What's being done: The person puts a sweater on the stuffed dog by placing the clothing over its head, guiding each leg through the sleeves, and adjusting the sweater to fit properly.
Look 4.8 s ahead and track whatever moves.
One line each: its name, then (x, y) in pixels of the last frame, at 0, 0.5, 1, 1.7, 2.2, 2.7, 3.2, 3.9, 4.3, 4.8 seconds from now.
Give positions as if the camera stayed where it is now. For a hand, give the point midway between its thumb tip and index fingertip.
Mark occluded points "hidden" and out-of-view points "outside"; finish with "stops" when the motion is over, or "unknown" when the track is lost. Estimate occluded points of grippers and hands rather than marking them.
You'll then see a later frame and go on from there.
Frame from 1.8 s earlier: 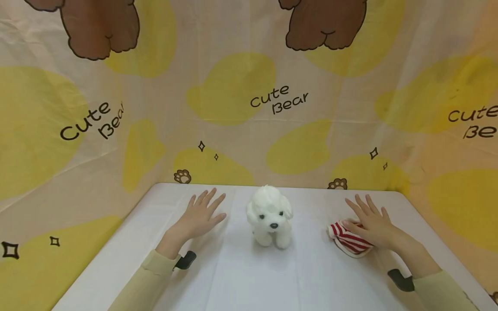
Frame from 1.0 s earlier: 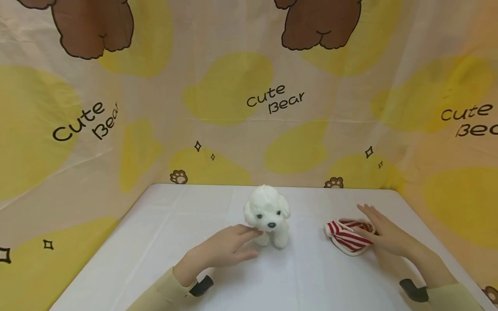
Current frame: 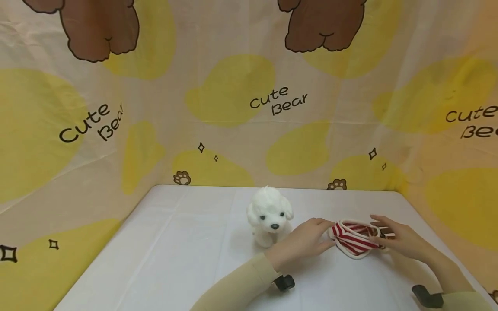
red and white striped sweater: (357, 238) (356, 240) (355, 244) (356, 220) (328, 198) (290, 184) (268, 190) (267, 195) stops
left hand: (333, 234) (332, 230) (330, 239) (327, 215) (301, 190) (262, 178) (240, 185) (239, 197) (239, 191) (229, 196)
right hand: (368, 229) (370, 238) (369, 240) (373, 214) (347, 193) (310, 178) (287, 183) (284, 190) (285, 187) (299, 194)

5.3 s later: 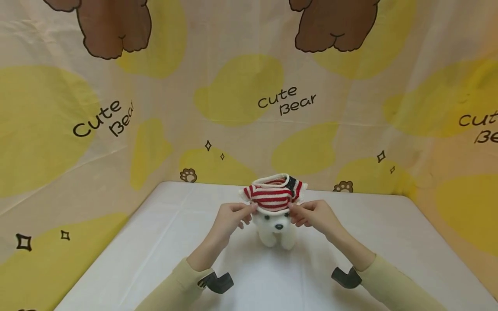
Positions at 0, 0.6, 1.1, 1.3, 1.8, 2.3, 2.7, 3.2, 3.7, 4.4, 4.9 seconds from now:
white stuffed dog: (275, 221) (275, 221) (275, 221) (275, 221) (275, 221) (275, 221) (275, 221) (272, 211) (277, 211) stops
red and white striped sweater: (273, 194) (274, 196) (276, 202) (277, 204) (278, 209) (277, 209) (277, 214) (276, 217) (279, 217) (279, 221) (277, 223)
left hand: (253, 210) (259, 211) (260, 215) (257, 219) (254, 222) (250, 213) (257, 208) (265, 203) (265, 200) (263, 203) (261, 206)
right hand: (287, 212) (287, 211) (292, 223) (294, 226) (298, 228) (301, 215) (288, 202) (279, 200) (285, 198) (287, 203) (287, 206)

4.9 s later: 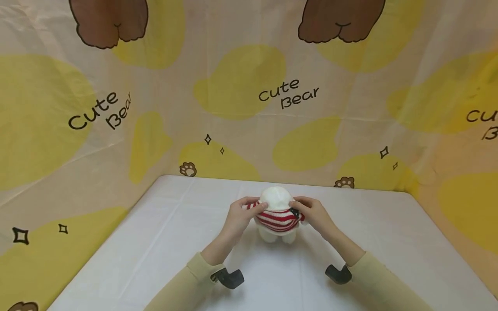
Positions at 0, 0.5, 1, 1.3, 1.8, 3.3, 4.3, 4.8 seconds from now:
left hand: (261, 202) (262, 192) (275, 196) (274, 195) (274, 194) (273, 204) (272, 199) (272, 200)
right hand: (287, 202) (289, 198) (288, 200) (296, 199) (295, 225) (288, 234) (284, 241) (283, 238)

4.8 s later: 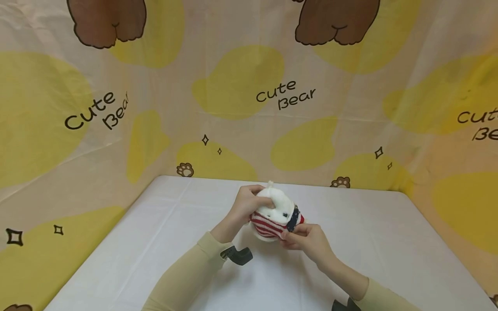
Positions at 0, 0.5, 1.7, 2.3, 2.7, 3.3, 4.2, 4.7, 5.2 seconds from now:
left hand: (270, 200) (269, 199) (270, 201) (273, 196) (275, 196) (275, 197) (268, 187) (257, 208) (253, 217)
right hand: (281, 237) (282, 226) (279, 238) (304, 212) (297, 213) (298, 226) (279, 195) stops

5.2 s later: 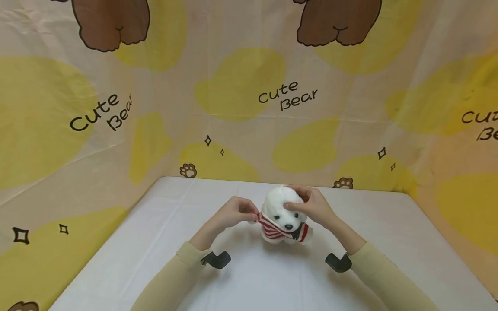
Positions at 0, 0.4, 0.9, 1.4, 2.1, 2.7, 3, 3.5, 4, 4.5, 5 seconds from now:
white stuffed dog: (282, 215) (283, 215) (280, 215) (280, 215) (280, 215) (280, 215) (282, 215) (292, 216) (285, 217) (277, 218) (276, 220)
red and white striped sweater: (279, 232) (285, 233) (284, 232) (282, 230) (281, 229) (282, 229) (282, 230) (294, 227) (285, 223) (280, 221) (277, 218)
left hand: (255, 217) (260, 224) (259, 215) (255, 219) (254, 220) (263, 204) (268, 204) (275, 197) (264, 190) (257, 193) (252, 200)
right hand: (282, 197) (285, 197) (302, 224) (308, 221) (303, 215) (296, 210) (292, 210) (299, 202) (286, 200) (286, 208) (290, 214)

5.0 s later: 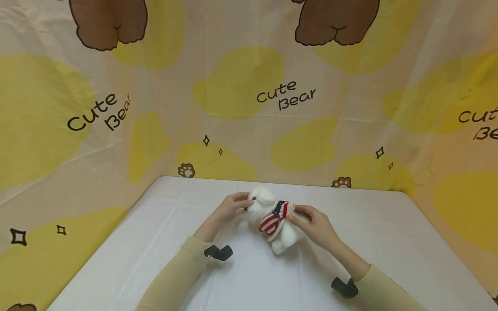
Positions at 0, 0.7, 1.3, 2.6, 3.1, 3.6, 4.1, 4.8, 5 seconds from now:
white stuffed dog: (275, 219) (280, 223) (285, 229) (285, 229) (285, 229) (285, 229) (284, 231) (284, 228) (283, 226)
red and white striped sweater: (275, 218) (277, 219) (280, 219) (288, 219) (288, 224) (283, 229) (285, 235) (286, 224) (289, 221)
left hand: (251, 199) (256, 203) (256, 196) (288, 238) (287, 246) (277, 216) (268, 219) (274, 222) (282, 233)
right hand: (288, 213) (290, 214) (295, 216) (298, 220) (293, 229) (292, 238) (302, 248) (297, 239) (295, 234)

